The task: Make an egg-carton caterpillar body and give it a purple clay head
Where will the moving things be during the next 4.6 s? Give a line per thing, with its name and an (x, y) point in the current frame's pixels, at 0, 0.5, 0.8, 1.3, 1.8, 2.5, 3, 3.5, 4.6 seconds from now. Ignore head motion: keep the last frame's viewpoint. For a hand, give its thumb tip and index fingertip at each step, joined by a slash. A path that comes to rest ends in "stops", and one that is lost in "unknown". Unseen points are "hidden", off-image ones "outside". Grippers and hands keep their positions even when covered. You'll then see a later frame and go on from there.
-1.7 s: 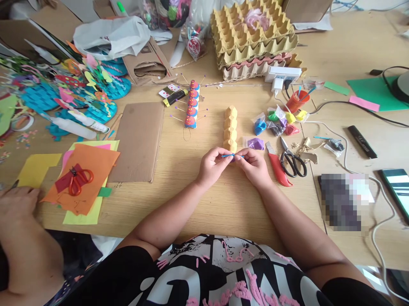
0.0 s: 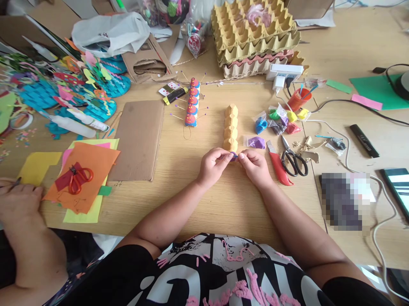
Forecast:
left hand: (233, 153)/(233, 158) (234, 155)/(233, 155) (233, 153)/(232, 155) (231, 151)/(230, 161) (231, 152)/(230, 164) (233, 154)/(232, 156) (233, 155)/(228, 165) (233, 154)/(232, 157) (233, 154)/(229, 161)
right hand: (237, 154)/(238, 163) (236, 155)/(238, 155) (237, 154)/(239, 159) (236, 158)/(237, 160) (230, 162)/(230, 157) (233, 160)/(234, 153) (233, 161)/(236, 161) (235, 159)/(237, 158) (232, 162)/(234, 157)

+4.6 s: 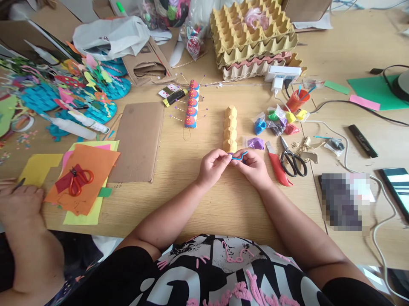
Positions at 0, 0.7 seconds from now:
left hand: (232, 154)/(228, 162) (236, 158)/(236, 157)
right hand: (231, 163)/(234, 158) (240, 155)/(240, 159)

